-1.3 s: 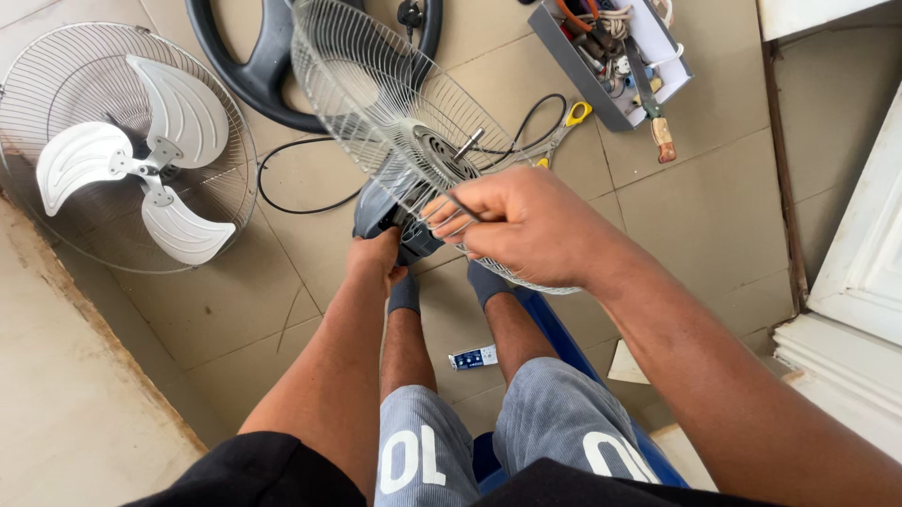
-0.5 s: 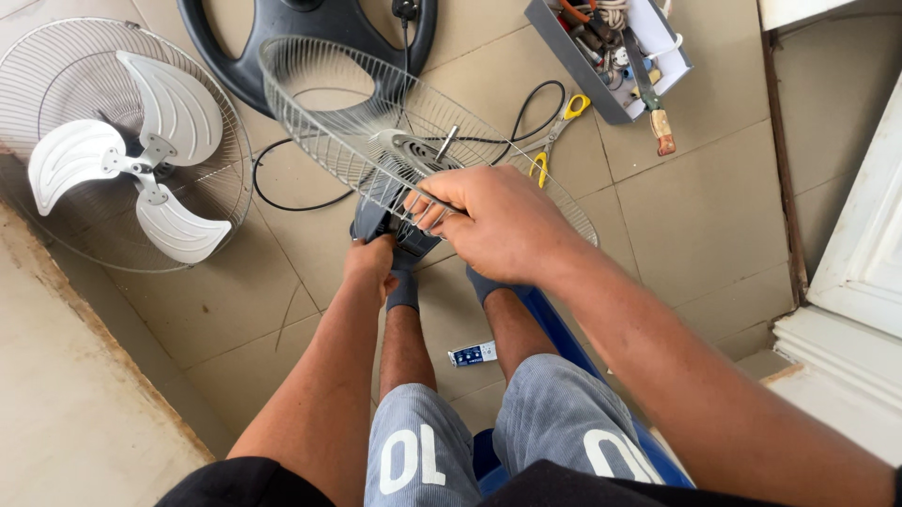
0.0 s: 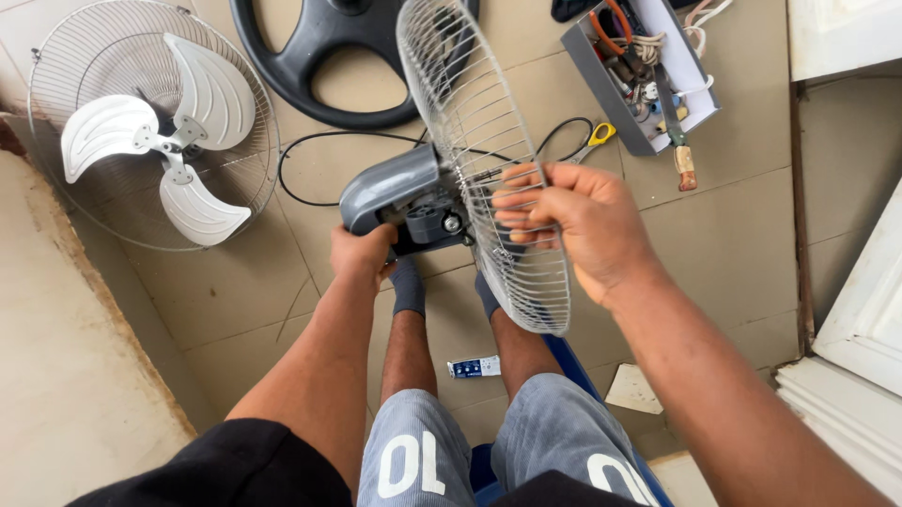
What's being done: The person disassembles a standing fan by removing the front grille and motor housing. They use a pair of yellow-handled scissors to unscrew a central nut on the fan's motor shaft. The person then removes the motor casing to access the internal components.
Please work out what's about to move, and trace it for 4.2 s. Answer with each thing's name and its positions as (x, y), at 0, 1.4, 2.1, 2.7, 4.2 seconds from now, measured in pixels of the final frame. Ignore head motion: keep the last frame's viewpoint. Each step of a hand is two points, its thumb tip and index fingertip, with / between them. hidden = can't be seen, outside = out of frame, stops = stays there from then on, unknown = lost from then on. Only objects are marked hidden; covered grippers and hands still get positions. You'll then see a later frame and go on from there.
grey fan motor with wire grille: (440, 183) (512, 130) (507, 130) (509, 130) (442, 122)
left hand: (395, 231)/(358, 223) (372, 227)/(355, 223) (480, 149)/(461, 124) (496, 121)/(470, 120) (433, 142)/(390, 116)
right hand: (535, 207)/(507, 178) (502, 194)/(500, 174) (539, 139)/(549, 130) (557, 111)/(541, 118) (483, 133)/(498, 122)

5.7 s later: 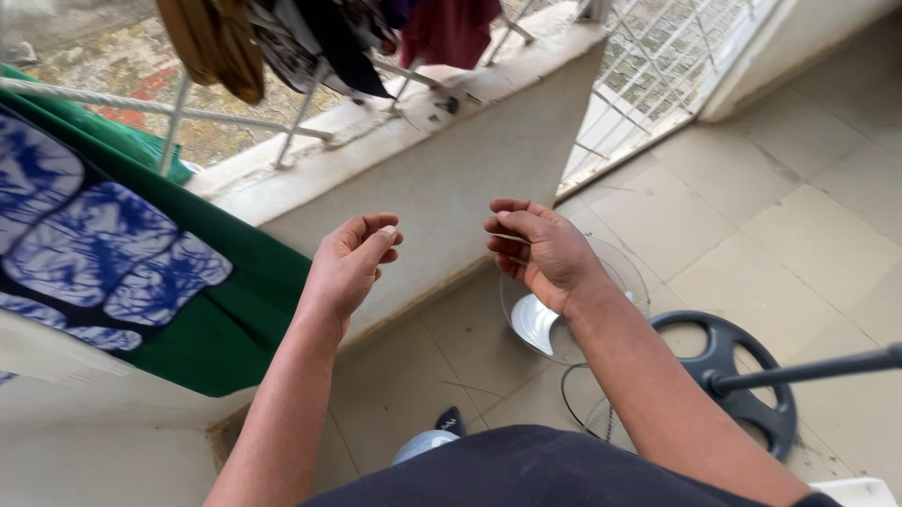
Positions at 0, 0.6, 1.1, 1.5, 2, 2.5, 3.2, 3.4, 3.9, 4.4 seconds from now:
small metal screw: (474, 100) (474, 100) (474, 100) (431, 104) (462, 82) (549, 204) (647, 344) (670, 389) (668, 464) (665, 462)
left hand: (389, 231)/(397, 222) (339, 101)/(351, 100) (327, 52)/(339, 57) (333, 29)/(344, 38) (389, 21)/(395, 16) (515, 114)/(519, 118) (722, 325)/(680, 330) (757, 390)/(705, 393) (752, 466)/(712, 470) (712, 427)/(704, 431)
right hand: (506, 216)/(497, 208) (393, 104)/(387, 100) (397, 53)/(403, 53) (402, 51)/(408, 49) (422, 10)/(421, 15) (530, 129)/(527, 129) (708, 355)/(712, 352) (753, 420)/(749, 415) (764, 493)/(759, 491) (768, 486)/(764, 490)

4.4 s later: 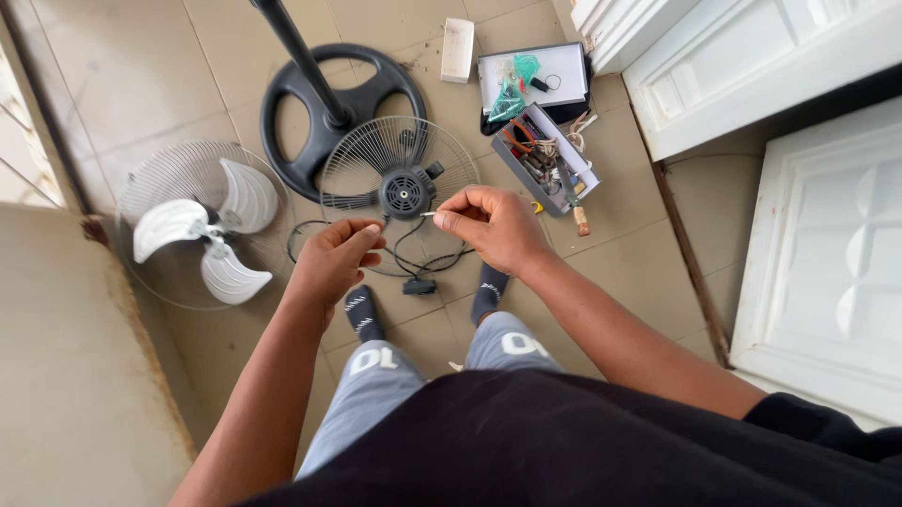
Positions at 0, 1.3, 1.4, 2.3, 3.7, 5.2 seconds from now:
small metal screw: (428, 214) (417, 199) stops
left hand: (376, 232)/(383, 229) (413, 210)/(403, 172) stops
right hand: (440, 219)/(446, 218) (416, 198)/(420, 198) (418, 196)/(421, 195) (420, 195)/(426, 198) (417, 195)/(418, 199) (421, 184)/(418, 207)

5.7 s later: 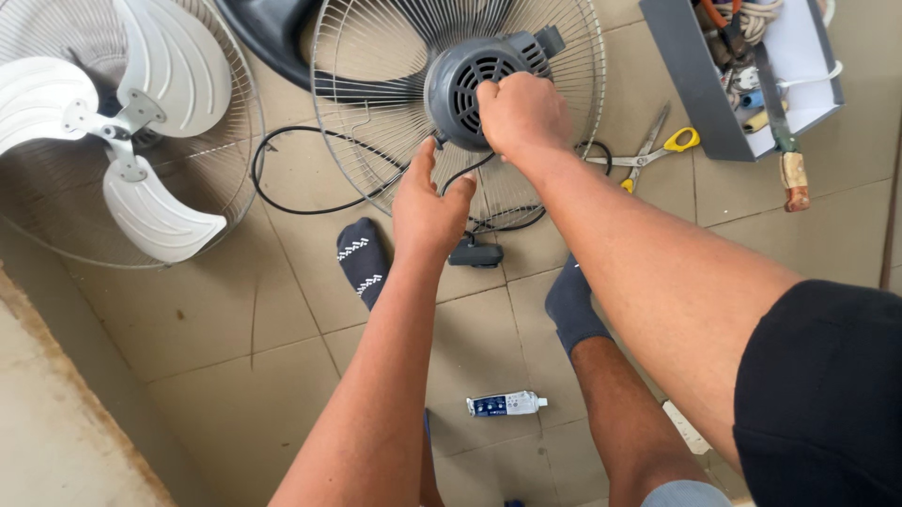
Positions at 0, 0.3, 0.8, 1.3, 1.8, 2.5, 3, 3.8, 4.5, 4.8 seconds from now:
grey fan motor with wire grille: (469, 87) (469, 87) (468, 92) (471, 95) (469, 99) stops
small metal screw: (492, 107) (492, 107) hidden hidden hidden (484, 125) (484, 126) (484, 127) (482, 115) (481, 110)
left hand: (469, 182)/(423, 141) (467, 179)/(428, 151) (458, 142)/(431, 109) (468, 135)/(445, 117) (462, 111)/(441, 121) (466, 106)/(437, 118) stops
right hand: (496, 89)/(494, 123) (507, 86)/(475, 123) (495, 107)/(501, 142) (496, 121)/(499, 140) (489, 128)/(495, 146) (484, 112)/(472, 129) (484, 123)/(485, 151) (485, 113)/(472, 135) (486, 120)/(479, 143) (480, 128)/(486, 147)

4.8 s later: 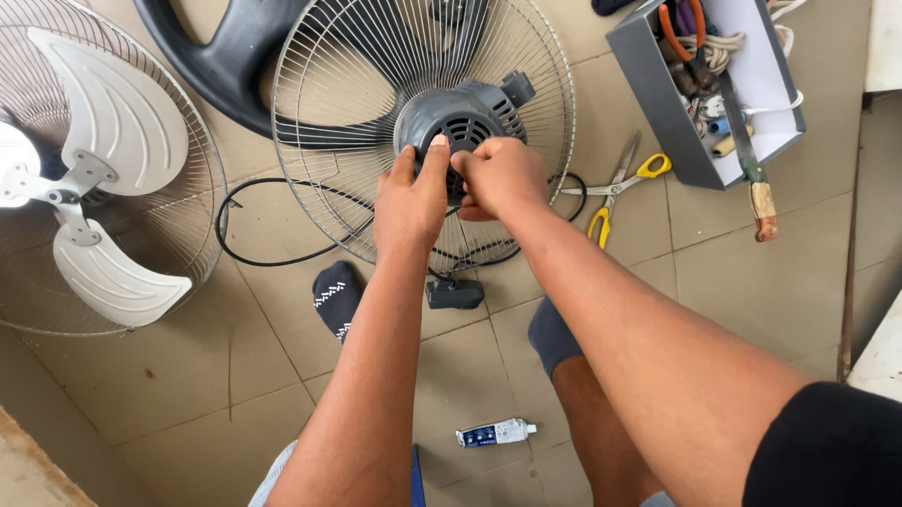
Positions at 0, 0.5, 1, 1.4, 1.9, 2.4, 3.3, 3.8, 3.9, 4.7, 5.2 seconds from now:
grey fan motor with wire grille: (443, 127) (439, 152) stops
small metal screw: (548, 344) (587, 450) stops
left hand: (444, 142)/(409, 150) (417, 145)/(404, 144) (28, 475)/(31, 393) unknown
right hand: (460, 161)/(467, 180) (485, 134)/(444, 162) (316, 291)/(319, 295) outside unknown

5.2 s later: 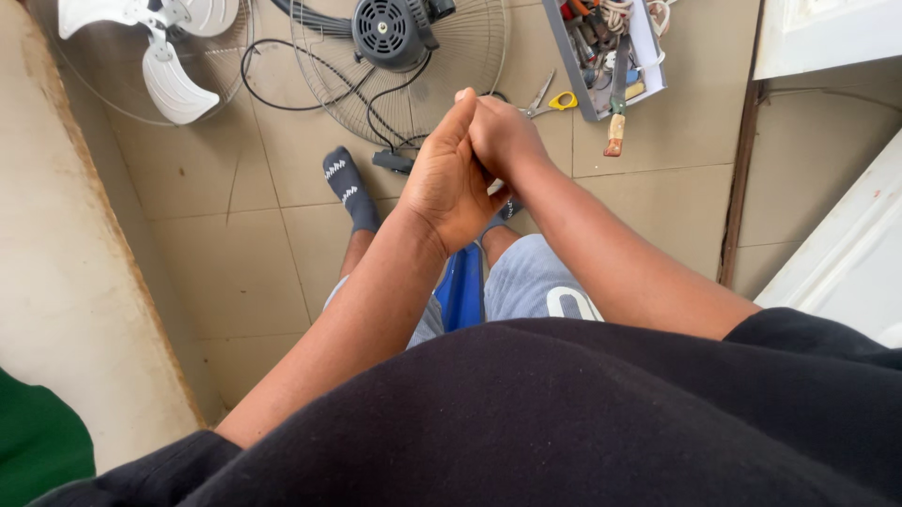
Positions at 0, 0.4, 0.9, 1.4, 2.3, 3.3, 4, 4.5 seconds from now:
knife with worn wooden handle: (619, 96) (619, 96) (619, 96) (619, 96) (611, 145) (569, 126) (568, 144) (568, 144)
yellow-handled scissors: (536, 111) (536, 111) (536, 111) (536, 111) (536, 111) (536, 111) (528, 158) (496, 136)
left hand: (460, 91)/(509, 106) (346, 82)/(413, 97) (245, 74)/(295, 102) (353, 79)/(366, 85) (544, 134)/(542, 142) (485, 128)/(489, 136) (474, 135)/(477, 141) (399, 132)/(410, 133)
right hand: (469, 99)/(464, 123) (375, 93)/(376, 117) (261, 76)/(274, 106) (432, 125)/(433, 131) (590, 185)/(622, 167) (541, 148)/(542, 157) (500, 193)/(539, 195) (496, 184)/(502, 183)

